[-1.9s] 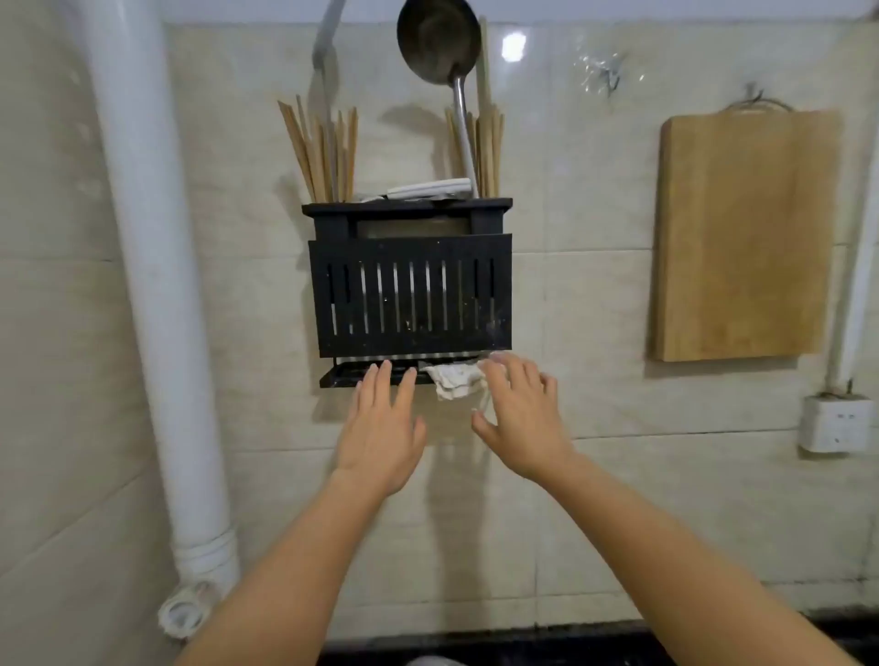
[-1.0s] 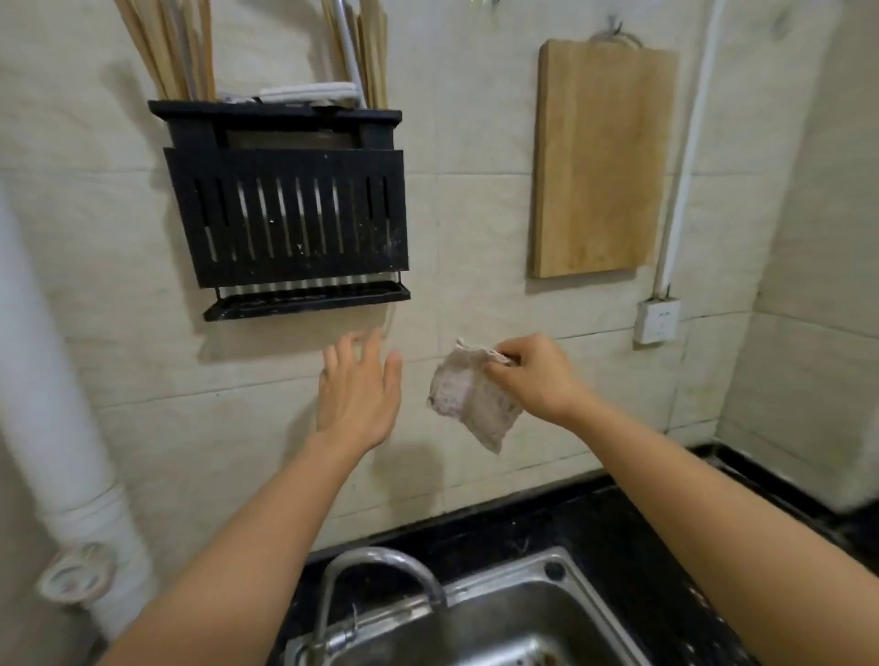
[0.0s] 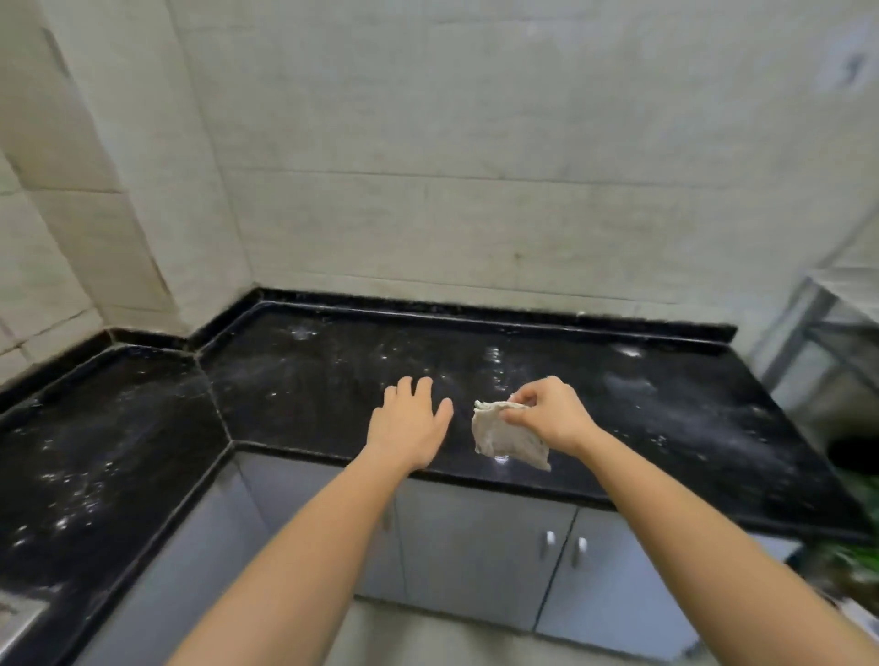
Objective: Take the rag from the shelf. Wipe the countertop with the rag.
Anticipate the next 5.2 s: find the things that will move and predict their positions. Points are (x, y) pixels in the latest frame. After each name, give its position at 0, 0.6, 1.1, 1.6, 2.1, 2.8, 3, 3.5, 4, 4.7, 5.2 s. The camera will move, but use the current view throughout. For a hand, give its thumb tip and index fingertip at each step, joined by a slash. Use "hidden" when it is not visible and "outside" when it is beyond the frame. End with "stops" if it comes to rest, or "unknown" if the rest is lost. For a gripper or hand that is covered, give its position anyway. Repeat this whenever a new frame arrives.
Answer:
off-white rag: (507, 434) (668, 376) (711, 340) (715, 362) (718, 353) (637, 342) (685, 345) (730, 369) (783, 433) (756, 403) (712, 366)
left hand: (446, 397)/(427, 379) (626, 367)/(610, 356) (634, 376)/(617, 363) (614, 380)/(590, 366) (612, 380)/(588, 366) (612, 380)/(588, 366) (611, 381)/(587, 368) (612, 380)/(588, 370) (661, 447)/(624, 429) (639, 438)/(607, 425) (641, 437)/(607, 425)
right hand: (501, 410)/(504, 415) (669, 370)/(669, 375) (718, 333)/(718, 338) (716, 363)/(719, 360) (705, 352)/(719, 346) (626, 348)/(618, 336) (673, 350)/(671, 339) (717, 373)/(718, 360) (765, 437)/(758, 420) (743, 409)/(732, 394) (698, 372)/(694, 358)

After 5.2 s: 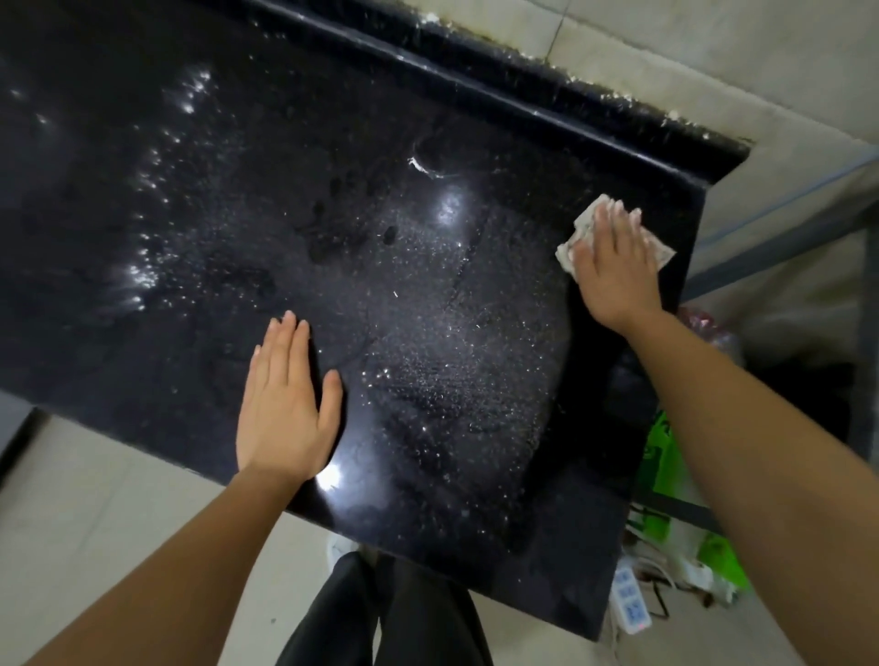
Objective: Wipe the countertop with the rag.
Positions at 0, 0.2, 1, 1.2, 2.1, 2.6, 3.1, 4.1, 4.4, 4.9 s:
off-white rag: (611, 242) (577, 296) (564, 295) (570, 234) (475, 375) (520, 168) (435, 293) (439, 233) (525, 315) (597, 479)
left hand: (332, 370)/(299, 322) (331, 370)/(298, 322) (331, 370)/(299, 322) (331, 368)/(297, 323) (330, 369)/(297, 321) (331, 368)/(298, 323) (330, 367)/(296, 321) (331, 367)/(298, 319) (331, 367)/(297, 321) (297, 435)/(257, 375)
right hand: (582, 242)/(606, 207) (548, 304)/(564, 260) (538, 299)/(552, 255) (542, 236)/(561, 199) (456, 399)/(445, 345) (489, 165)/(513, 135) (408, 311)/(408, 259) (409, 244)/(422, 198) (495, 323)/(506, 274) (579, 491)/(600, 433)

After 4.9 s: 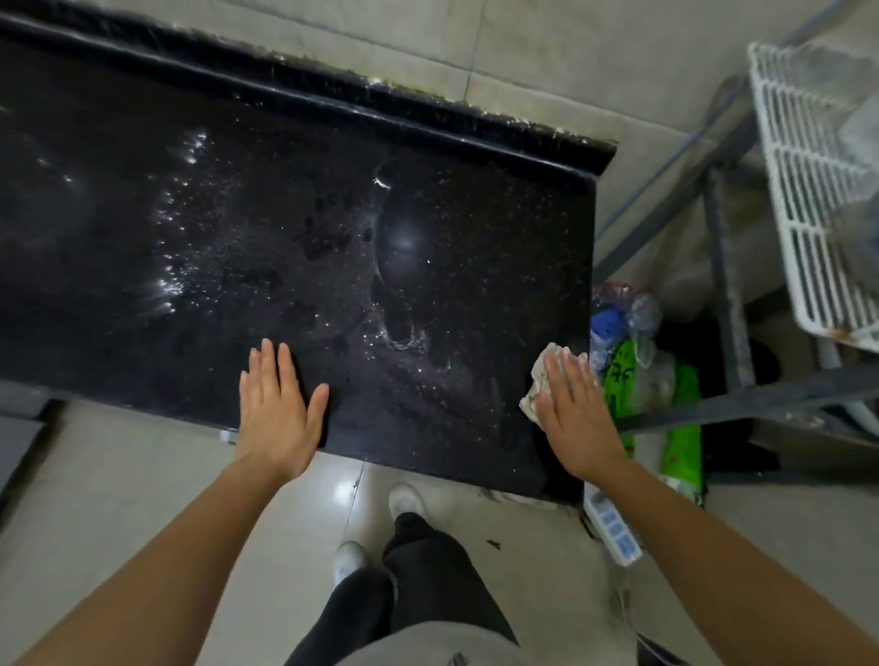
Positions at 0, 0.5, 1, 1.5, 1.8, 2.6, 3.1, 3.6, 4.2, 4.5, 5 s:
off-white rag: (558, 386) (471, 435) (448, 428) (496, 380) (370, 358) (430, 228) (402, 271) (399, 359) (312, 398) (268, 405) (328, 357)
left hand: (321, 384)/(279, 347) (312, 397)/(269, 356) (312, 397)/(269, 355) (313, 396)/(269, 353) (310, 392)/(266, 353) (310, 390)/(265, 352) (310, 388)/(266, 351) (261, 388)/(232, 344) (218, 387)/(192, 338) stops
right hand: (544, 390)/(554, 356) (453, 451)/(465, 394) (421, 441)/(426, 389) (471, 377)/(495, 342) (342, 370)/(352, 323) (410, 236)/(417, 206) (378, 279)/(388, 245) (376, 374)/(383, 329) (277, 397)/(319, 356) (235, 415)/(252, 364) (298, 361)/(325, 317)

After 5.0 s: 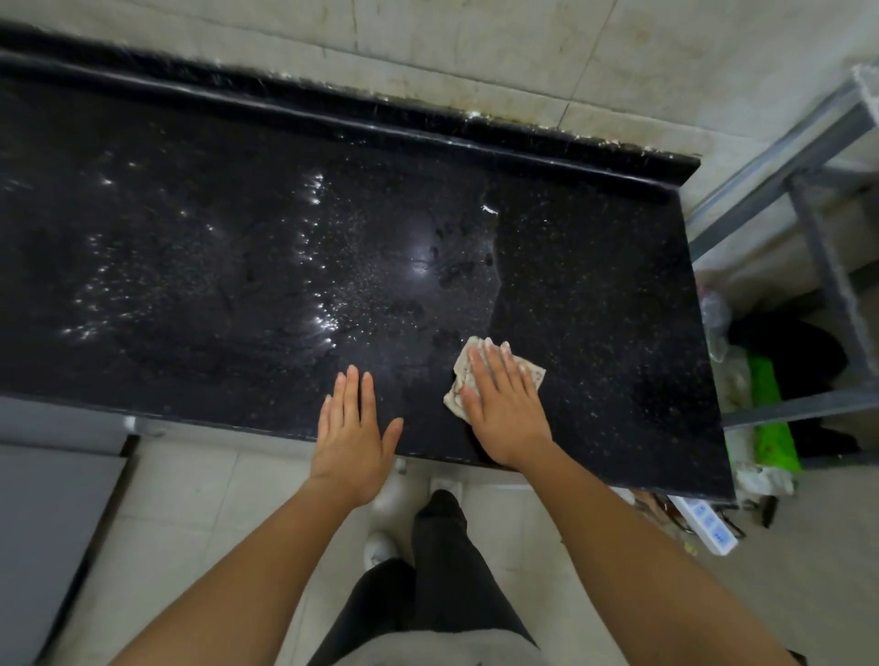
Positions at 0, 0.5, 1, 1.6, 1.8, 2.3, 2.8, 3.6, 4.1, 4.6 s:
off-white rag: (492, 379) (493, 292) (486, 212) (559, 228) (552, 208) (445, 185) (580, 199) (417, 165) (533, 221) (626, 224)
left hand: (396, 413)/(359, 368) (434, 354)/(396, 309) (406, 230)/(367, 206) stops
right hand: (469, 386)/(478, 342) (473, 295)/(481, 263) (467, 213)/(472, 186) (541, 229)/(547, 205) (533, 204)/(549, 185) (428, 190)/(428, 162) (562, 194)/(579, 179) (398, 170)/(403, 145) (515, 224)/(521, 200) (606, 219)/(625, 204)

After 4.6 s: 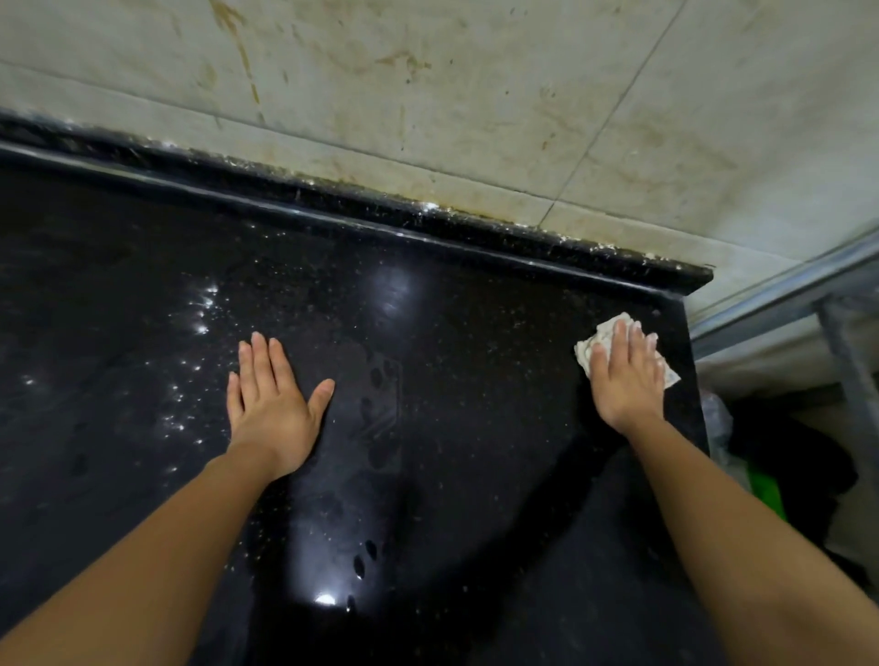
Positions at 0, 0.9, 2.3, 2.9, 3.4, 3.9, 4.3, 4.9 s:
off-white rag: (624, 354) (314, 269) (360, 599) (380, 423) (301, 662) outside outside (248, 634)
left hand: (329, 378)/(271, 339) (321, 372)/(261, 334) (120, 599)/(56, 542) (127, 591)/(64, 537) (125, 595)/(69, 539) (130, 594)/(72, 538) (128, 599)/(73, 536) (122, 603)/(64, 540)
right hand: (598, 347)/(621, 323) (289, 283)/(286, 242) (323, 630)/(333, 537) (345, 435)/(370, 385) outside/(276, 594) outside/(266, 654) outside/(159, 620) outside/(227, 570)

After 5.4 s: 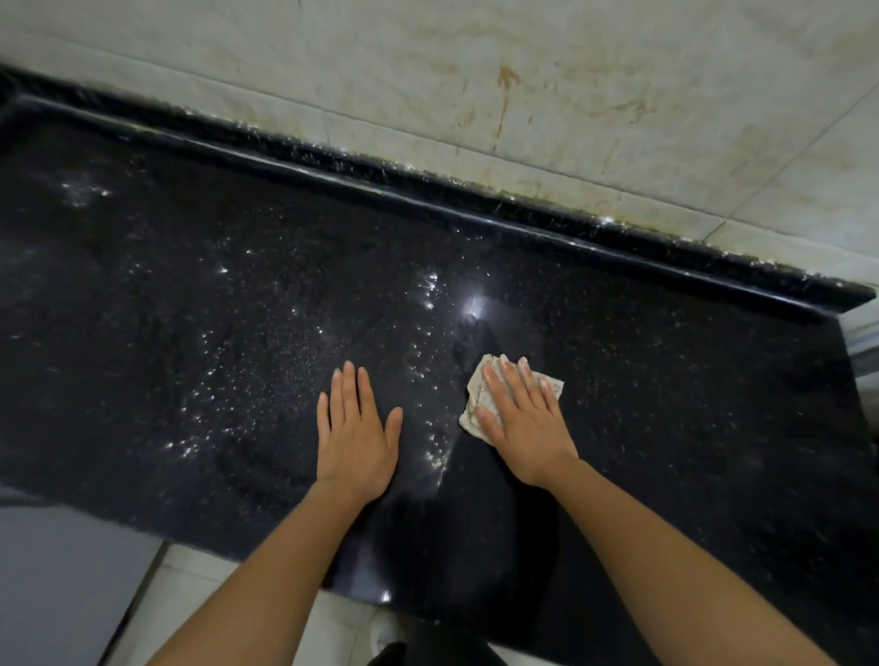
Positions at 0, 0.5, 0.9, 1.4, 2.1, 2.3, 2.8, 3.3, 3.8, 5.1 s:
off-white rag: (508, 398) (503, 323) (529, 392) (514, 292) (444, 239) (477, 249) (545, 268) (404, 222) (450, 259) (446, 274)
left hand: (396, 404)/(355, 366) (395, 347)/(358, 312) (394, 344)/(357, 311) (395, 342)/(358, 310) (396, 342)/(360, 307) (396, 342)/(361, 308) (396, 342)/(361, 309) (395, 335)/(357, 307) (394, 341)/(359, 307) (363, 426)/(340, 391)
right hand: (483, 408)/(492, 362) (479, 329)/(490, 295) (509, 407)/(508, 363) (491, 299)/(500, 267) (422, 246)/(429, 216) (456, 258)/(461, 228) (520, 259)/(552, 247) (380, 229)/(394, 202) (432, 272)/(431, 242) (425, 279)/(435, 252)

